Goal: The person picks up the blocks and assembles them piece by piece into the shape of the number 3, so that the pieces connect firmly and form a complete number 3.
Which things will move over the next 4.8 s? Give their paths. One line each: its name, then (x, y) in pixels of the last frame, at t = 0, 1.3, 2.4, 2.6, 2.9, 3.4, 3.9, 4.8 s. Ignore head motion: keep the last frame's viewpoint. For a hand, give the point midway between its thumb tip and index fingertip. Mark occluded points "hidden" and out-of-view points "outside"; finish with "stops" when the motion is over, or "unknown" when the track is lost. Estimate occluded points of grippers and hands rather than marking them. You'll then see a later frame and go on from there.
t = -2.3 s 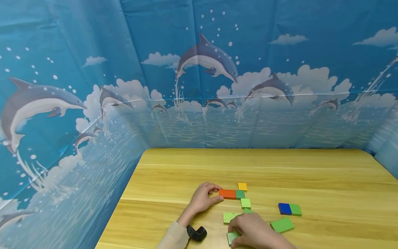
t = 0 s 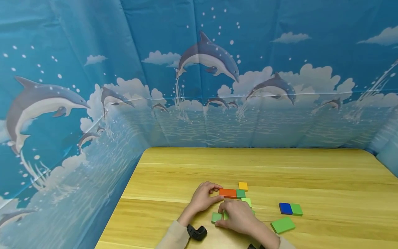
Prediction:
right hand: (223, 220) (225, 219) (226, 219) (226, 219) (226, 219) (226, 217) (252, 207) (290, 208)

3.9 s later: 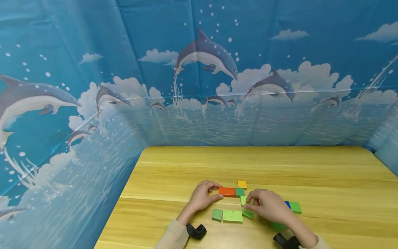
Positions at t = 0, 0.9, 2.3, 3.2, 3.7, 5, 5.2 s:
blue square block: (287, 205) (284, 206) (252, 178) (246, 175) (241, 175) stops
right hand: (251, 206) (289, 206) (259, 180) (254, 177) (249, 176) (248, 177) (250, 173)

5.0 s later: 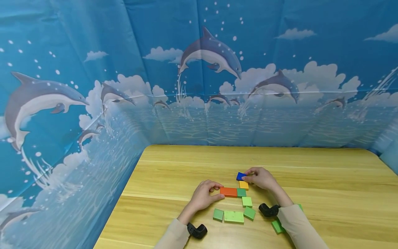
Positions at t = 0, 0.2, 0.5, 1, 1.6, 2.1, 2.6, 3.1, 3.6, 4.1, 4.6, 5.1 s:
green rectangular block: (279, 226) (279, 226) (279, 226) (283, 223) (284, 223) (278, 213) (269, 189) (260, 177) (253, 169) (240, 161) (228, 165) (229, 170)
right hand: (249, 176) (252, 173) (267, 176) (288, 218) (293, 223) (287, 215) (280, 193) (271, 181) (265, 172) (251, 164) (239, 167) (239, 170)

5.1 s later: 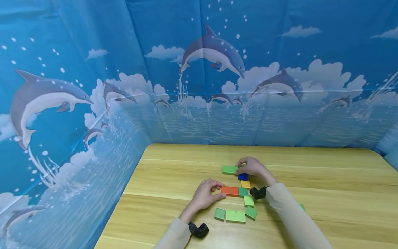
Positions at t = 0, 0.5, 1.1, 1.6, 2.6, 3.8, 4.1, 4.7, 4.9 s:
green square block: (302, 207) (302, 207) (302, 207) (302, 207) (281, 190) (248, 165) (240, 161) (223, 163) (221, 164)
right hand: (241, 170) (243, 171) (243, 171) (272, 177) (286, 192) (255, 165) (247, 161) (230, 162) (227, 163)

